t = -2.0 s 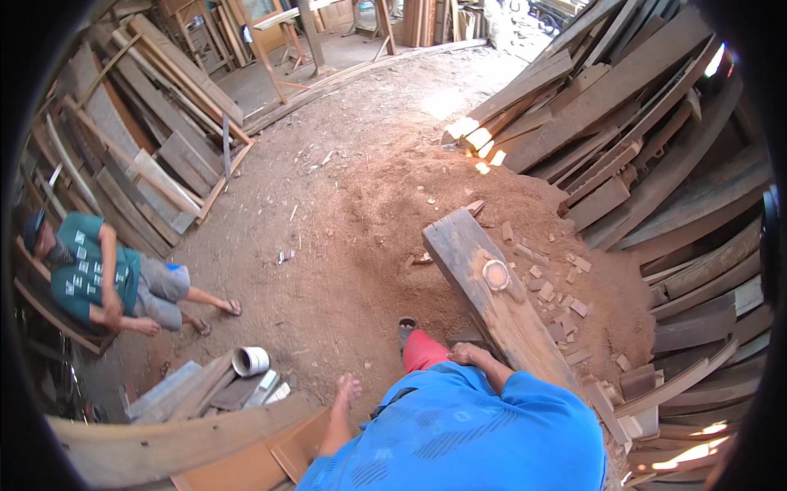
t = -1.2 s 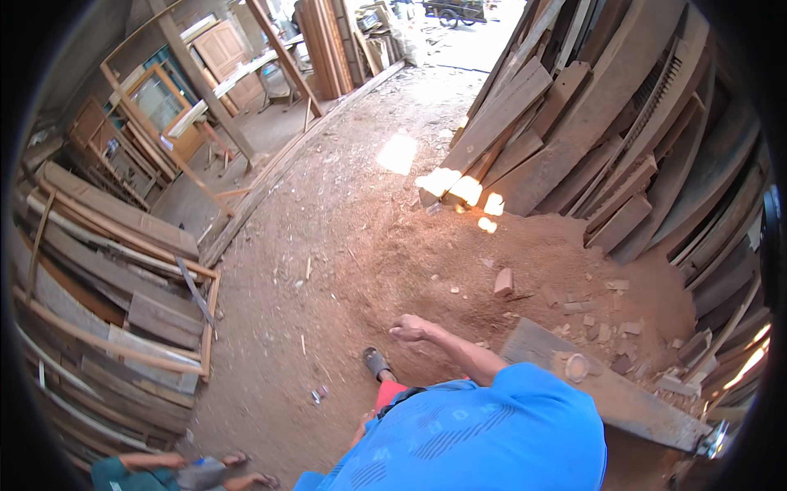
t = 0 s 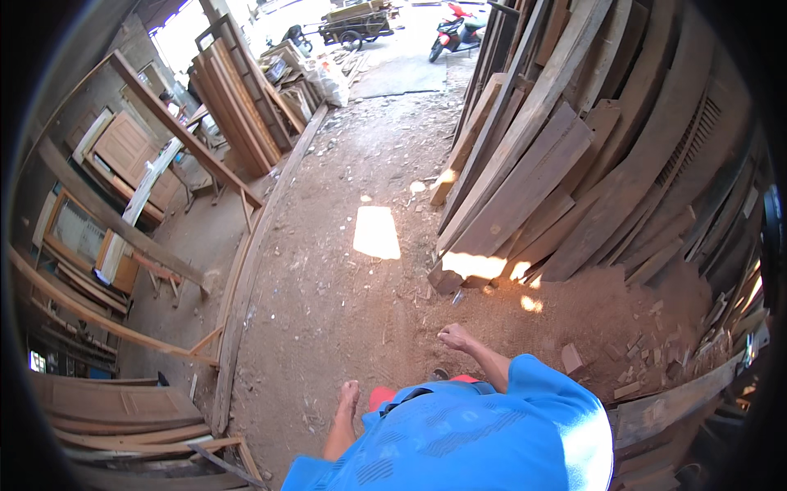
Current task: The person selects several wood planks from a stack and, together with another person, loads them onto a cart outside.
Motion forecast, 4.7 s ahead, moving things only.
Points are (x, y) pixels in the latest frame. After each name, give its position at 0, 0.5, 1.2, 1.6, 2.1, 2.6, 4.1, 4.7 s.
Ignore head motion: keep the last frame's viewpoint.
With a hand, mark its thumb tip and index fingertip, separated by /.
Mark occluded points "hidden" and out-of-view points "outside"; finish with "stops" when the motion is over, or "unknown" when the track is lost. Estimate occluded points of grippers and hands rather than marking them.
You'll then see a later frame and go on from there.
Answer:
wide brown board with printed lettering: (523, 190) (523, 190) (523, 190) (534, 182) (413, 165) (420, 157) (510, 157) (510, 157)
thick reddish-brown plank: hidden hidden hidden hidden (529, 148) (524, 183) (506, 185) (468, 208)
left hand: (357, 381)/(360, 383) (371, 323)/(371, 326) (371, 250)/(369, 255) (397, 238)/(395, 236) (406, 129)/(416, 135) (414, 119)/(429, 126) (490, 208)/(495, 204) (456, 224)/(477, 219)
right hand: (438, 337)/(441, 339) (470, 298)/(467, 301) (559, 182)/(577, 196) (555, 165)/(561, 172) (498, 138)/(510, 143) (539, 160)/(559, 160) (502, 178)/(522, 188) (449, 195)/(478, 217)

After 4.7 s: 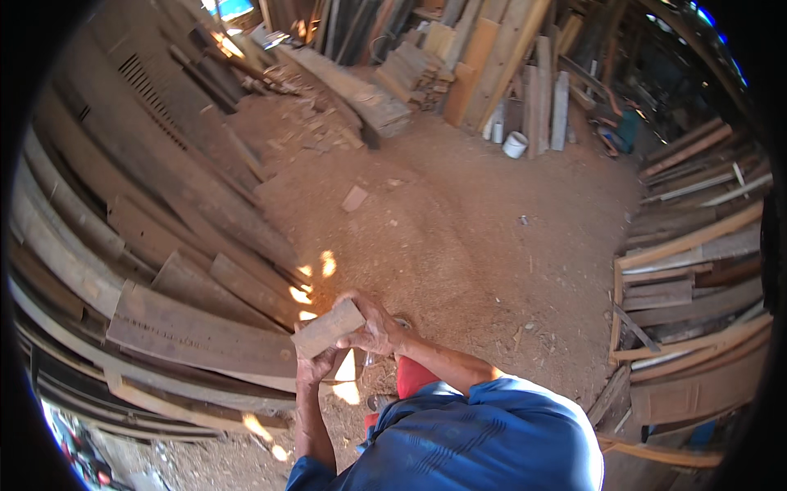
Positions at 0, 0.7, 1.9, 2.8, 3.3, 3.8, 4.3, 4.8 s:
thick reddish-brown plank: (330, 329) (430, 345) (384, 326) (268, 337) outside outside outside outside
left hand: (341, 345)/(319, 327) (434, 379)/(424, 347) (375, 351)/(336, 333) (279, 349)/(251, 349) outside/(246, 480) outside outside outside
right hand: (338, 351)/(340, 306) (485, 331)/(461, 336) (423, 330)/(406, 302) (257, 330)/(241, 299) unknown

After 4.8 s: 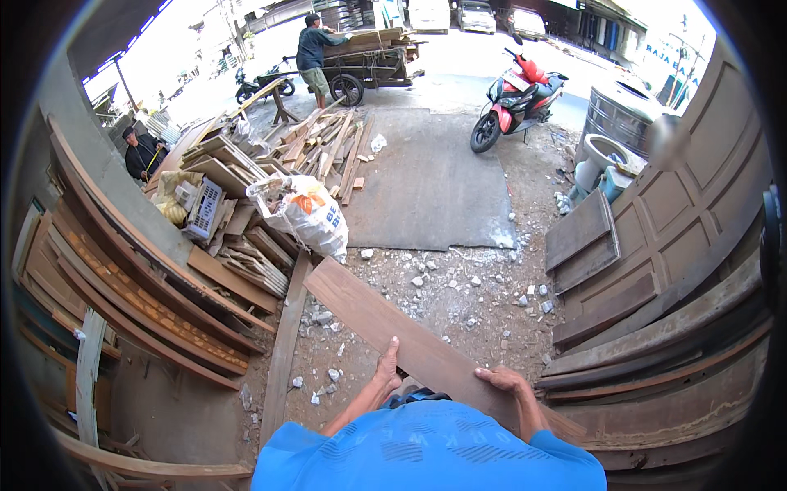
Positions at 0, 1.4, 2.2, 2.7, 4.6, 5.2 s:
thick reddish-brown plank: (424, 350) (422, 101) (404, 77) (408, 62) (382, 24) (371, 26)
left hand: (394, 341)/(406, 341) (424, 99)/(423, 110) (403, 73)/(402, 80) (410, 57)/(408, 62) (374, 23)/(379, 28) (364, 25)/(367, 32)
right hand: (477, 374)/(485, 381) (459, 116)/(462, 127) (429, 82)/(434, 89) (433, 69)/(436, 74) (391, 20)/(398, 19) (380, 22)/(386, 22)

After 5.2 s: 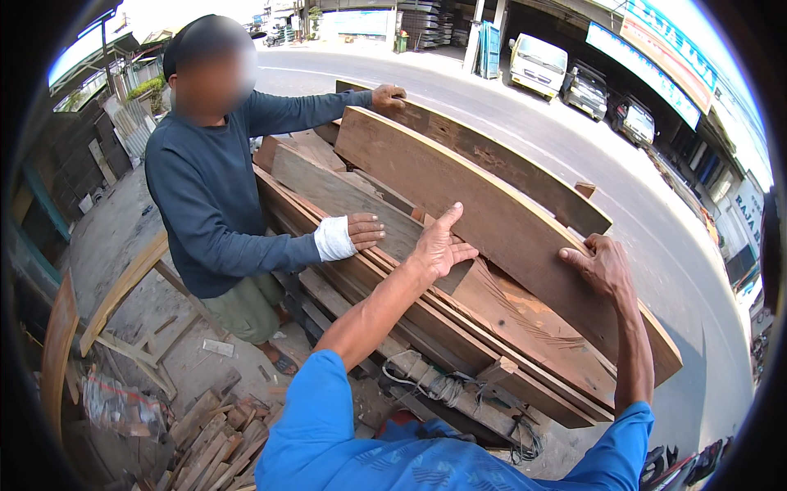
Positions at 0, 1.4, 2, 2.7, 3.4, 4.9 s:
thick reddish-brown plank: (498, 227) (467, 228) (460, 255) (474, 232) (432, 216) (451, 236)
left hand: (460, 202)/(457, 221) (484, 202)/(484, 167) (459, 273)/(476, 231) (418, 224)/(430, 196) (412, 237)/(409, 201) (287, 316)/(270, 293)
right hand: (564, 253)/(587, 257) (518, 208)/(530, 211) (611, 337)/(595, 355) (594, 291)/(607, 278) (504, 310)/(519, 272) (488, 302)/(491, 266)

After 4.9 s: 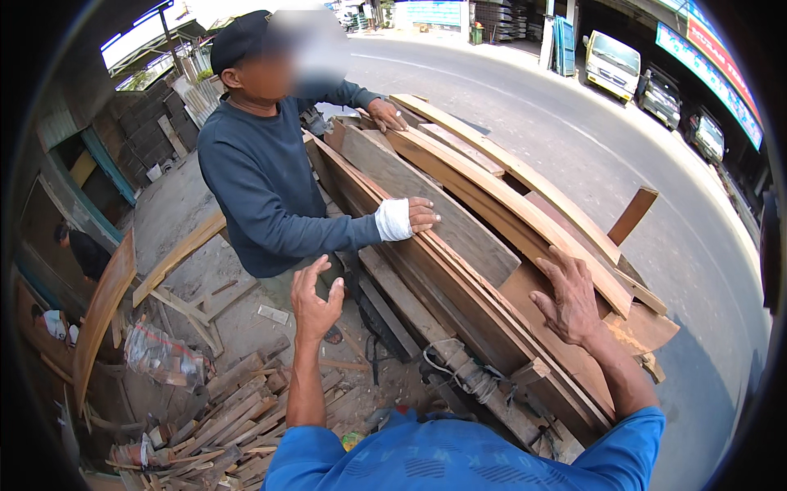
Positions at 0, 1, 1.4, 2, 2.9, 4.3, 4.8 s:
left hand: (337, 283)/(325, 259) (491, 294)/(490, 271) (499, 294)/(496, 272) (430, 433)/(420, 426) (420, 329)/(401, 308) (430, 232)/(397, 227) (428, 231)/(397, 227)
right hand: (536, 299)/(545, 262) outside/(526, 450) (570, 405)/(570, 348) (594, 422)/(620, 378) (589, 340)/(613, 326) (617, 357)/(629, 356) (615, 356)/(627, 352)

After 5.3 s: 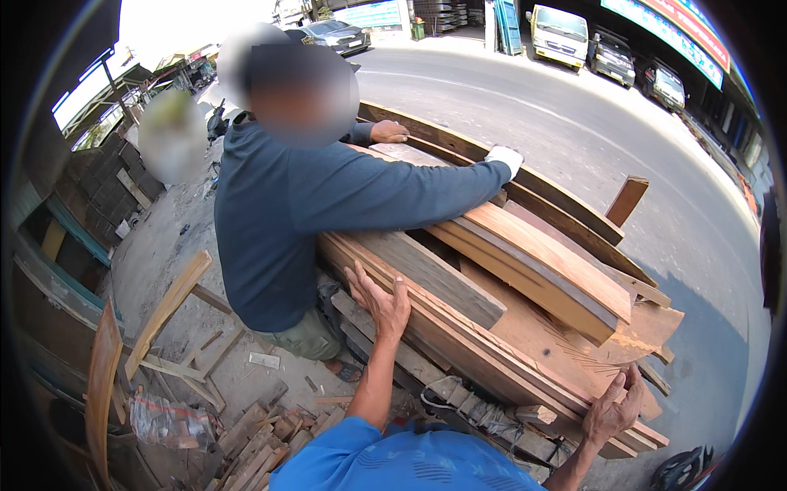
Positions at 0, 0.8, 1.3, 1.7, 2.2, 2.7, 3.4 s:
left hand: (398, 279)/(354, 267) (414, 293)/(414, 272) (413, 295)/(414, 277) (411, 298)/(394, 268) (339, 457)/(333, 459) (392, 473)/(388, 466) outside
right hand: (623, 376)/(635, 367) (625, 374)/(635, 365) (628, 374)/(639, 365) (627, 366)/(639, 357) (604, 375)/(613, 365) (583, 390)/(594, 377) (581, 384)/(594, 372)

